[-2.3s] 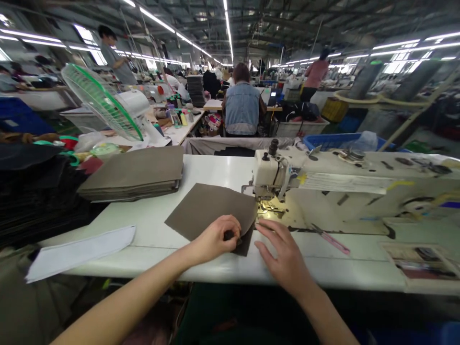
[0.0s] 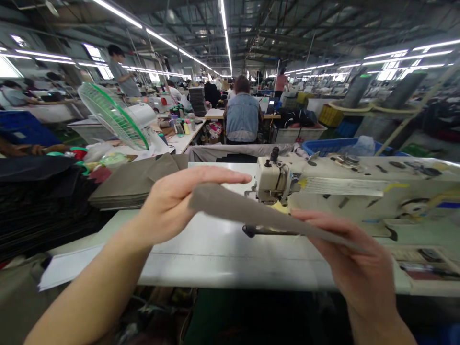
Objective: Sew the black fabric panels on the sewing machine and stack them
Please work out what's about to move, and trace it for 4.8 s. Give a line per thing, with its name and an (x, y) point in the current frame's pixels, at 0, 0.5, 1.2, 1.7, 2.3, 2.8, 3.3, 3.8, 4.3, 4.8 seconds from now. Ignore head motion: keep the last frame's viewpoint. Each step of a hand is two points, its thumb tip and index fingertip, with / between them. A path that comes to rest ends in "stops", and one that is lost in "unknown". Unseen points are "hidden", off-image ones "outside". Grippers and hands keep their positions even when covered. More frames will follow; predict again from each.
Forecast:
black fabric panel with olive backing: (262, 213) (246, 251) (244, 240) (246, 241) (244, 241) (244, 244) (245, 245) (243, 246) (238, 230) (237, 228)
left hand: (222, 197)/(243, 186) (223, 258)/(228, 270) (223, 228)/(219, 234) (223, 229)/(219, 236) (225, 225)/(220, 231) (219, 226)/(217, 232) (218, 227)/(219, 225) (245, 241)/(245, 223) (259, 242)/(262, 220) (257, 239)/(261, 217)
right hand: (307, 234)/(301, 225) (278, 266)/(273, 270) (270, 232)/(265, 231) (271, 234)/(266, 233) (271, 233)/(266, 235) (270, 234)/(267, 237) (271, 235)/(266, 236) (258, 240)/(254, 227) (266, 232)/(260, 222) (265, 229)/(260, 219)

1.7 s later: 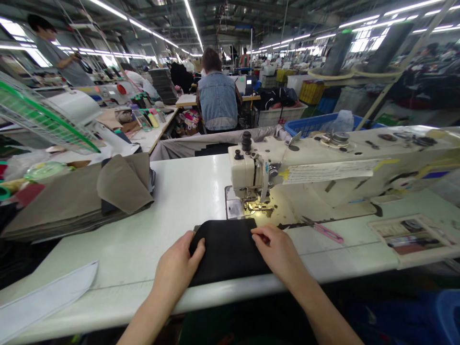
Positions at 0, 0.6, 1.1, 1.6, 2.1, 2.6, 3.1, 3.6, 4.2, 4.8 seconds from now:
black fabric panel with olive backing: (229, 249) (226, 250) (227, 253) (228, 253) (226, 255) (219, 237) (217, 234) (213, 231) (211, 203) (210, 195)
left hand: (200, 240)/(196, 249) (201, 235)/(197, 242) (196, 236)/(194, 244) (196, 237)/(196, 235) (228, 248)/(227, 226) (244, 247)/(245, 220) (241, 244)/(244, 217) (239, 261)/(254, 243) (237, 231)/(247, 217) (236, 220)/(243, 207)
right hand: (256, 235)/(250, 235) (256, 234)/(251, 237) (255, 236)/(252, 239) (256, 237)/(252, 238) (243, 245)/(237, 231) (251, 233)/(244, 223) (249, 230)/(243, 220) (255, 249)/(247, 237) (250, 222)/(245, 217) (254, 234)/(249, 223)

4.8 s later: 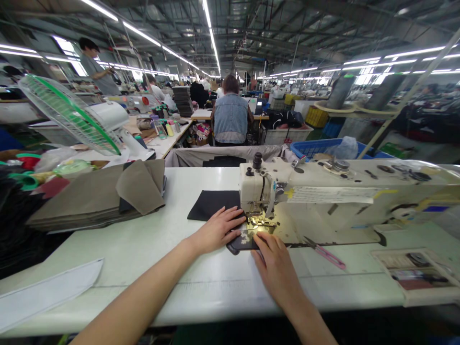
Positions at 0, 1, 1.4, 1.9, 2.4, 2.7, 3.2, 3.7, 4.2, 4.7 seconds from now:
black fabric panel with olive backing: (217, 205) (213, 192) (225, 241) (221, 245) (220, 240) (218, 239) (218, 216) (216, 205) (217, 205) (216, 220)
left hand: (240, 232)/(247, 220) (204, 201)/(208, 192) (214, 246)/(225, 236) (241, 253)/(246, 229) (241, 249)/(247, 226) (239, 269)/(254, 252) (239, 251)/(251, 238) (239, 230)/(248, 219) (240, 231)/(247, 219) (240, 255)/(238, 224)
right hand: (256, 249)/(252, 237) (261, 249)/(257, 241) (252, 251)/(247, 237) (252, 250)/(245, 238) (253, 246)/(246, 234) (258, 264)/(249, 254) (254, 241)/(250, 238) (255, 240)/(251, 234) (257, 247)/(253, 234) (265, 247)/(259, 245)

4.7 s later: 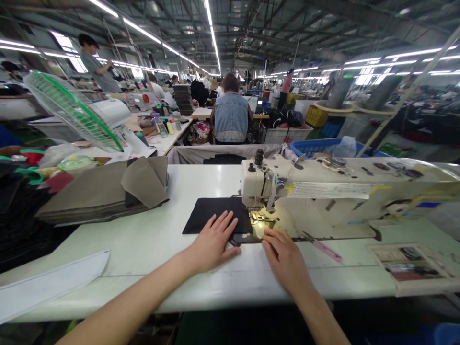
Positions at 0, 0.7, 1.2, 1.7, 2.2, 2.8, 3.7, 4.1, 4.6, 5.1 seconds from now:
black fabric panel with olive backing: (218, 215) (220, 234) (220, 235) (220, 235) (220, 232) (219, 206) (217, 199) (212, 203) hidden hidden
black fabric panel with olive backing: (145, 181) (145, 181) (145, 181) (145, 181) (145, 181) (145, 181) (145, 181) (145, 181) (145, 181) (166, 182)
left hand: (241, 248)/(239, 219) (248, 249)/(251, 225) (248, 253)/(251, 226) unknown
right hand: (265, 240)/(259, 238) (251, 248)/(249, 237) (257, 245)/(249, 236) (257, 243)/(249, 234) (260, 261)/(251, 250) (254, 230)/(250, 225) (256, 238)/(251, 227) (256, 239)/(251, 228) (254, 243)/(252, 231) (251, 246)/(250, 231)

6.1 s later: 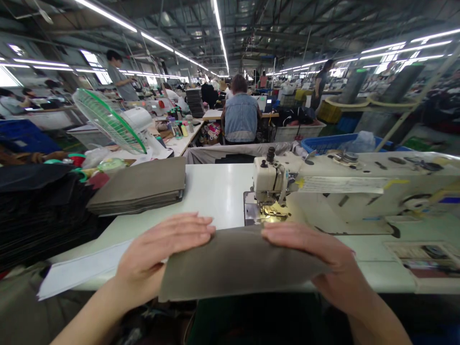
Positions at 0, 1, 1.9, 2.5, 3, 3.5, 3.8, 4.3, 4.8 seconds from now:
black fabric panel with olive backing: (241, 261) (244, 249) (244, 248) (245, 249) (245, 252) (246, 252) (246, 252) (242, 251) (251, 251)
right hand: (286, 257)/(270, 244) (273, 238)/(269, 238) (271, 237)/(267, 235) (270, 236)/(267, 237) (270, 240)/(267, 239) (270, 240)/(266, 239) (270, 241)/(266, 240) (255, 240)/(250, 230) (272, 251)/(263, 237)

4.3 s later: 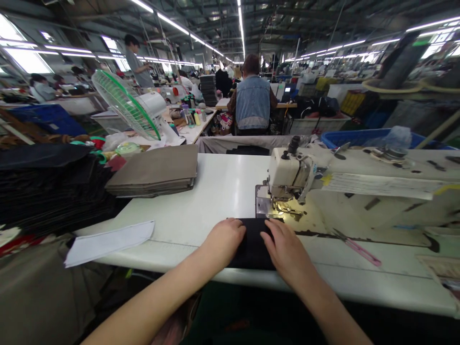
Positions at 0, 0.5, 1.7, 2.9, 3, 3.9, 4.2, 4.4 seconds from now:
black fabric panel with olive backing: (252, 243) (260, 245) (247, 219) (244, 187) (244, 187) (235, 192) (234, 189) (248, 212)
left hand: (241, 236)/(248, 234) (255, 248)/(254, 223) (262, 236)/(265, 208) (263, 215)/(270, 205) (263, 213)/(270, 203) (244, 207)/(251, 199) (226, 183)/(226, 171) (232, 210)/(246, 193)
right hand: (266, 234)/(260, 223) (284, 248)/(275, 232) (272, 227)/(270, 214) (276, 218)/(271, 214) (278, 220)/(272, 215) (288, 235)/(282, 226) stops

